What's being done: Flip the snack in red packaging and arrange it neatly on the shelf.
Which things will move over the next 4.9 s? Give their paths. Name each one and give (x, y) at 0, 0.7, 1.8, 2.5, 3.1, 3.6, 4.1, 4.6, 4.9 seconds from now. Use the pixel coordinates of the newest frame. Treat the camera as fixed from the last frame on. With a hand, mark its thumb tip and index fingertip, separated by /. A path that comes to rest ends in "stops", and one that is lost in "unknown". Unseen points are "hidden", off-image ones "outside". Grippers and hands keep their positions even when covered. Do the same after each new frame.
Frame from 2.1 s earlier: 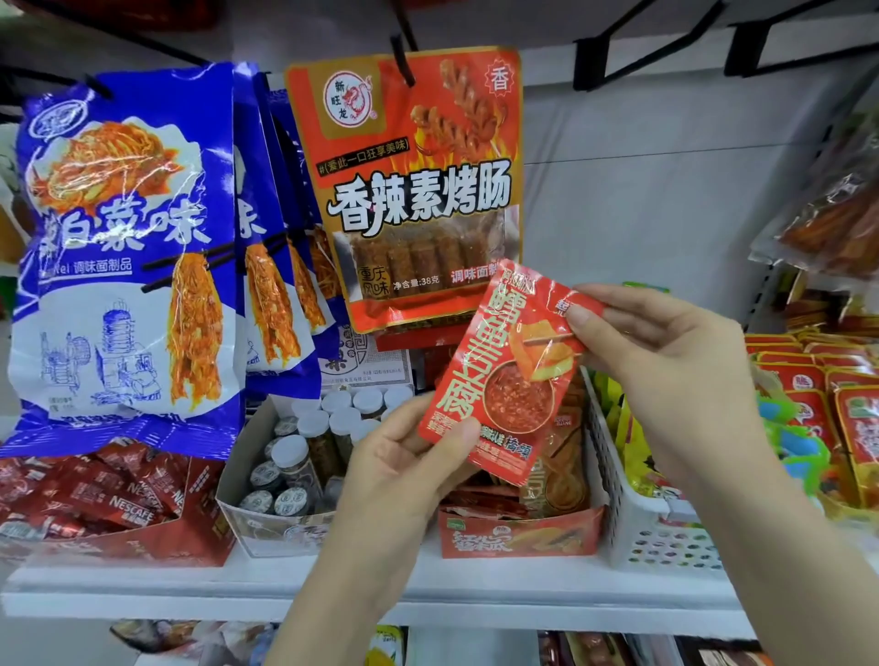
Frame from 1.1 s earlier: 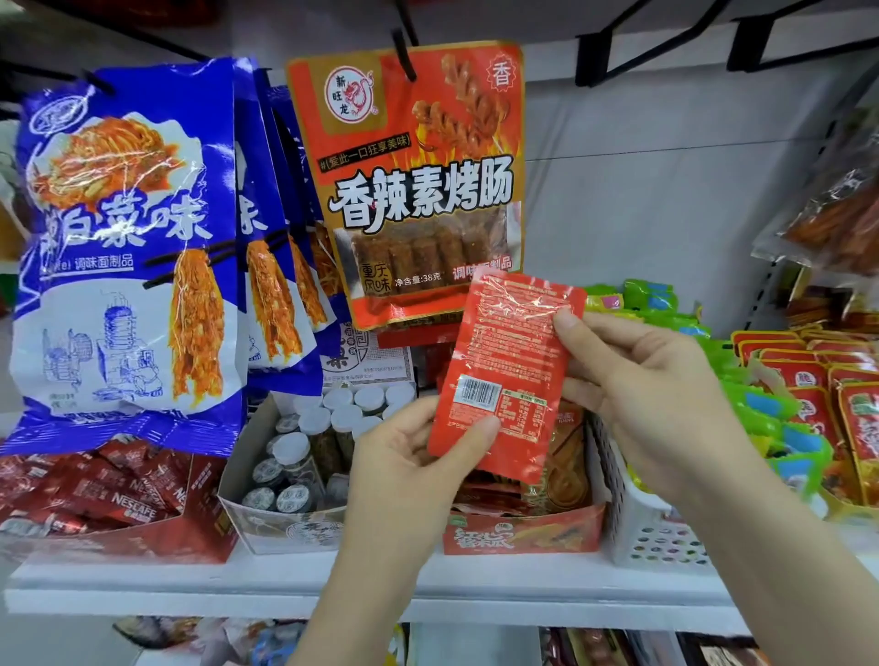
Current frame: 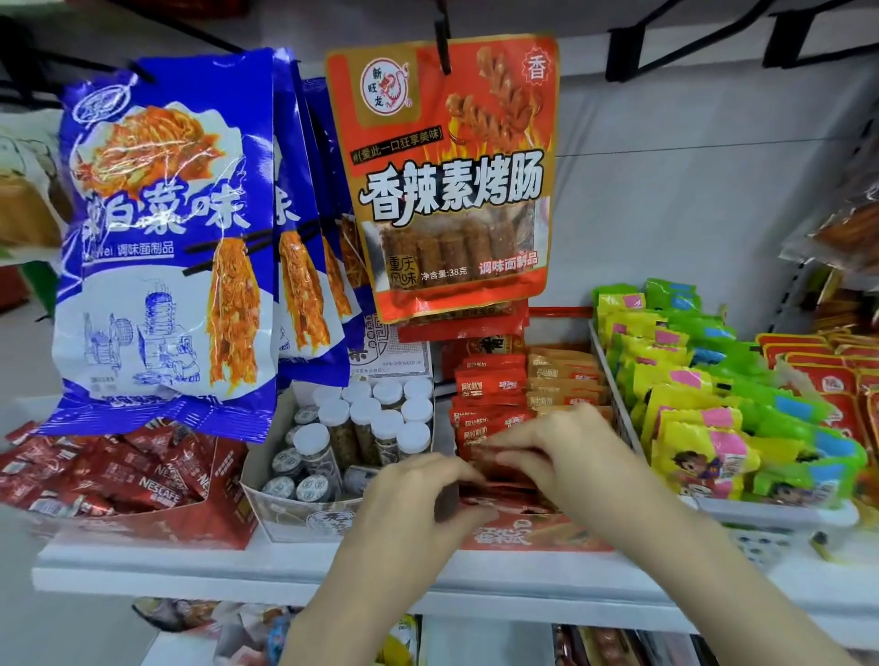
red fish tofu snack packet: (497, 470) (483, 487) hidden hidden hidden hidden hidden hidden hidden
red fish tofu snack packet: (489, 430) (489, 430) (489, 440) (545, 394) (567, 374) (553, 385) (558, 383) (539, 385) (539, 418)
left hand: (501, 505)/(498, 477) (515, 492)/(501, 467) (453, 417)/(456, 424) (516, 410)/(505, 381) (537, 429)/(540, 415) (570, 454)/(557, 419) (499, 395)/(503, 367) (509, 456)/(516, 390) (505, 511)/(495, 445)
right hand: (487, 442)/(468, 432) (501, 475)/(525, 518) (518, 498)/(503, 485) (577, 346)/(556, 341) (600, 333)/(582, 336) (571, 340)/(554, 352) (590, 339)/(562, 335) (585, 359)/(565, 359) (561, 392)/(541, 381)

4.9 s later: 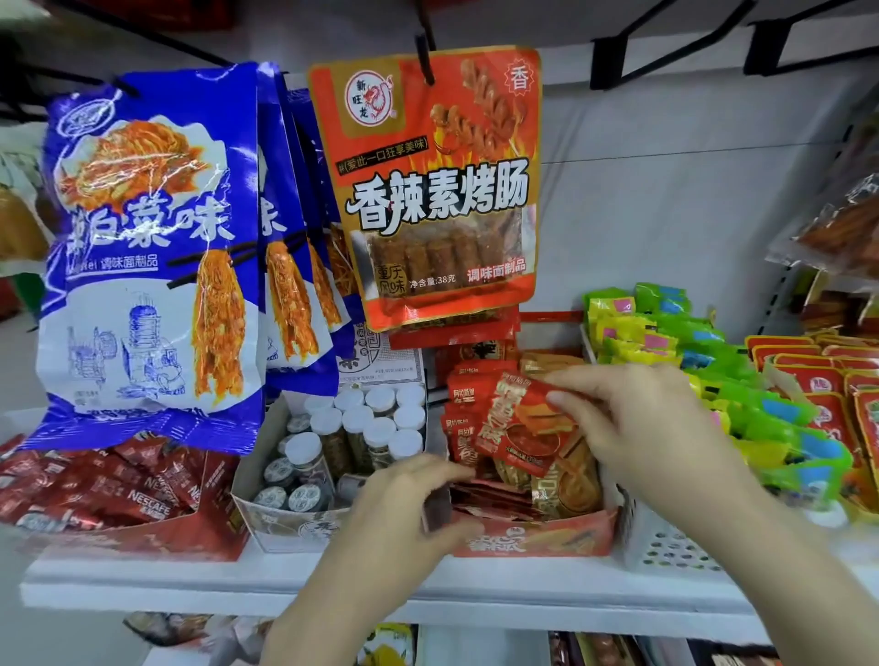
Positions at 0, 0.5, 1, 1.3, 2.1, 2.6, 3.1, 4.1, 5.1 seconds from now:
red fish tofu snack packet: (529, 424) (485, 483) hidden hidden hidden hidden hidden hidden hidden
red fish tofu snack packet: (464, 434) (464, 434) (483, 432) (489, 383) (537, 384) (532, 381) (531, 386) (530, 386) (480, 461)
left hand: (496, 518)/(487, 452) (432, 428)/(440, 419) (443, 394)/(450, 404) (431, 337)/(437, 344) (524, 460)/(525, 403) (519, 421)/(525, 386) (560, 464)/(495, 360) (475, 414)/(476, 408) (496, 512)/(481, 482)
right hand: (550, 397)/(530, 387) (486, 459)/(523, 503) (491, 466)/(542, 506) (518, 385)/(525, 343) (554, 388)/(538, 355) (579, 314)/(516, 357) (579, 334)/(544, 357) (556, 366)/(543, 360) (487, 456)/(471, 458)

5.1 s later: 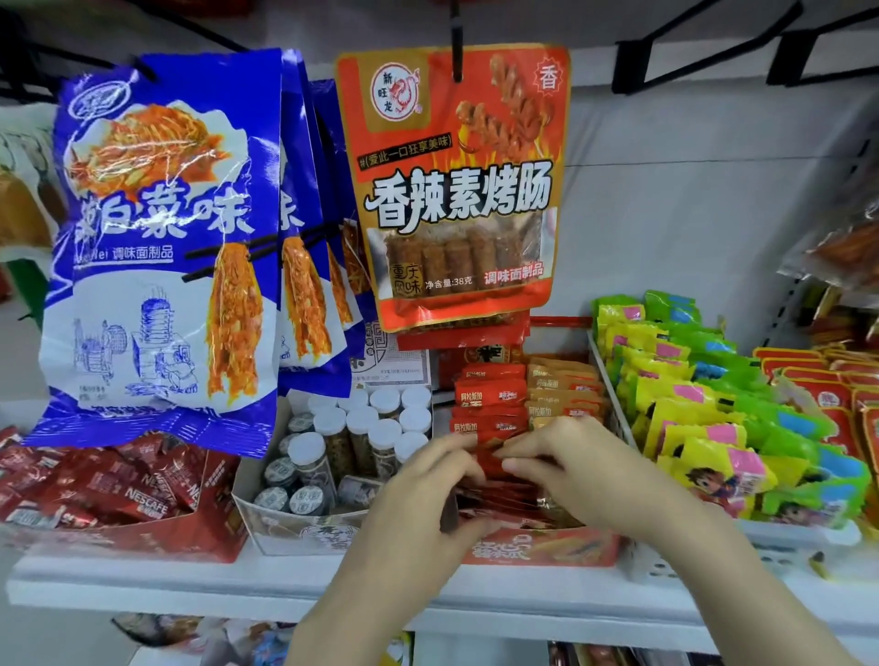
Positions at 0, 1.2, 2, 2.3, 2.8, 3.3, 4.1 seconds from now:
red fish tofu snack packet: hidden (491, 432) (497, 418) (551, 369) (570, 403) (566, 407) (643, 424)
left hand: (507, 520)/(492, 488) (495, 515)/(495, 471) (507, 513)/(487, 468) (494, 483)/(470, 448) (521, 456)/(524, 428) (502, 457)/(508, 426) (605, 459)/(612, 447)
right hand: (499, 462)/(481, 463) (551, 448)/(548, 419) (531, 382)/(527, 388) (611, 296)/(607, 303) (606, 319)/(608, 319) (608, 325)/(607, 322) (663, 384)/(643, 361)

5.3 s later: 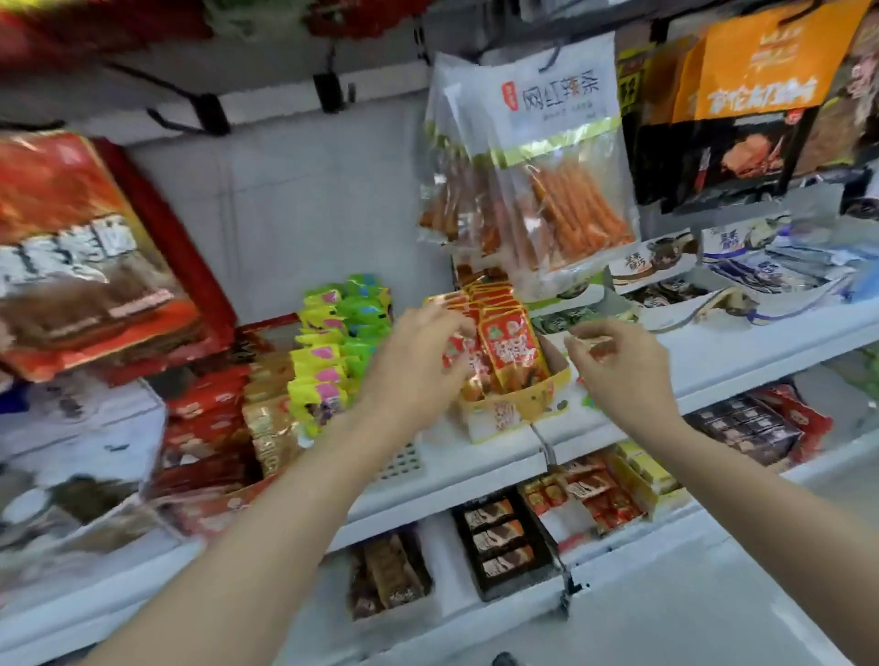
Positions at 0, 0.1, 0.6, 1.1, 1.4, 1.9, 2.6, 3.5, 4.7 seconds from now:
red fish tofu snack packet: (579, 381) (612, 379) hidden hidden hidden hidden hidden hidden hidden
red fish tofu snack packet: hidden hidden (171, 436) (191, 432) (145, 390) (141, 394) (120, 402) (125, 406) (160, 417)
left hand: (466, 353)/(472, 335) (362, 371)/(368, 346) (155, 469)/(161, 450) (136, 473)/(160, 469) (121, 475)/(135, 451) (105, 450)/(127, 435) (84, 413)/(172, 417) (67, 427)/(98, 423) (184, 478)/(183, 454)
right hand: (568, 332)/(569, 331) (467, 341)/(469, 336) (187, 423)/(178, 414) (195, 433)/(201, 421) (155, 358)/(163, 350) (152, 338)/(145, 336) (124, 343)/(125, 343) (143, 364)/(152, 361) (178, 389)/(171, 380)

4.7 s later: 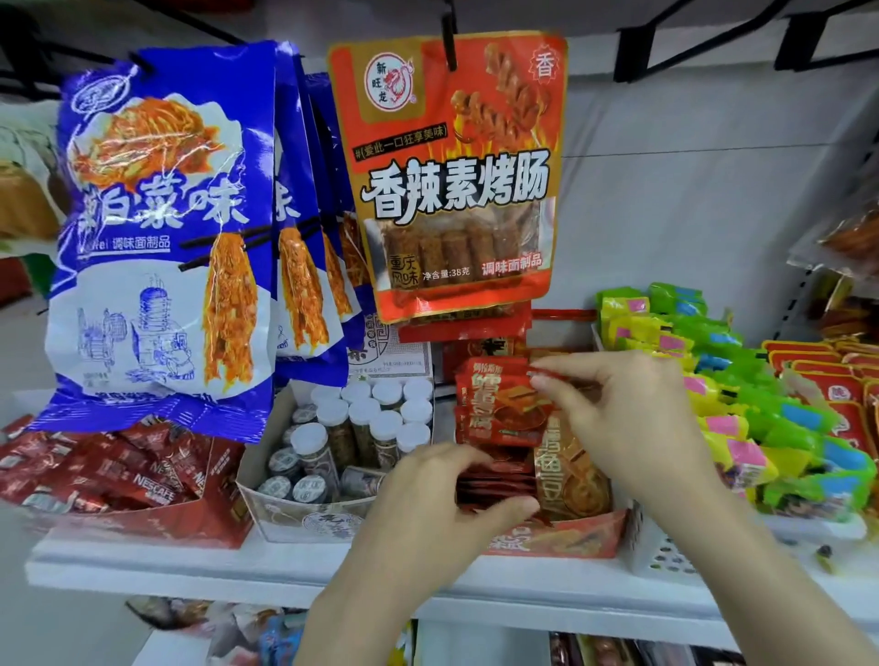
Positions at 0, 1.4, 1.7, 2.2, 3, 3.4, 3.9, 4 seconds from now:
red fish tofu snack packet: hidden (525, 344) (553, 354) (563, 369) (538, 404) (548, 386) (511, 392) (515, 391)
left hand: (544, 497)/(507, 452) (491, 472)/(475, 428) (471, 424)/(472, 396) (515, 421)/(519, 419) (496, 409)/(507, 404) (456, 384)/(527, 404) (485, 406)/(468, 358) (482, 401)/(479, 356)
right hand: (535, 378)/(530, 364) (552, 313)/(557, 313) (596, 299)/(599, 286) (611, 306)/(615, 302) (565, 353)/(561, 337) (593, 336)/(577, 321) (571, 326)/(550, 312) (562, 343)/(552, 324)

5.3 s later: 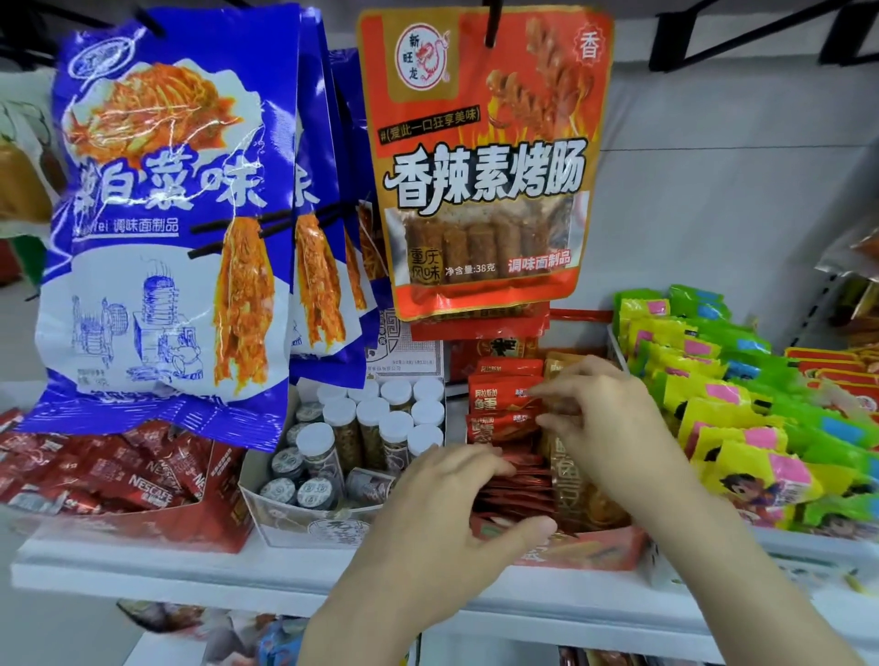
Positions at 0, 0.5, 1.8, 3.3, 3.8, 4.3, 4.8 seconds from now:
red fish tofu snack packet: (504, 416) (540, 353) (596, 396) (637, 336) (510, 406) (505, 448) hidden
left hand: (558, 519)/(527, 459) (563, 516)/(523, 445) (591, 452)/(592, 429) (458, 395)/(481, 380) (554, 487)/(524, 444) (558, 499)/(521, 456) (542, 503)/(514, 448)
right hand: (540, 420)/(525, 390) (575, 327)/(581, 325) (646, 303)/(618, 301) (670, 311)/(679, 301) (534, 390)/(525, 372) (512, 430)/(504, 447) (523, 421)/(506, 414)

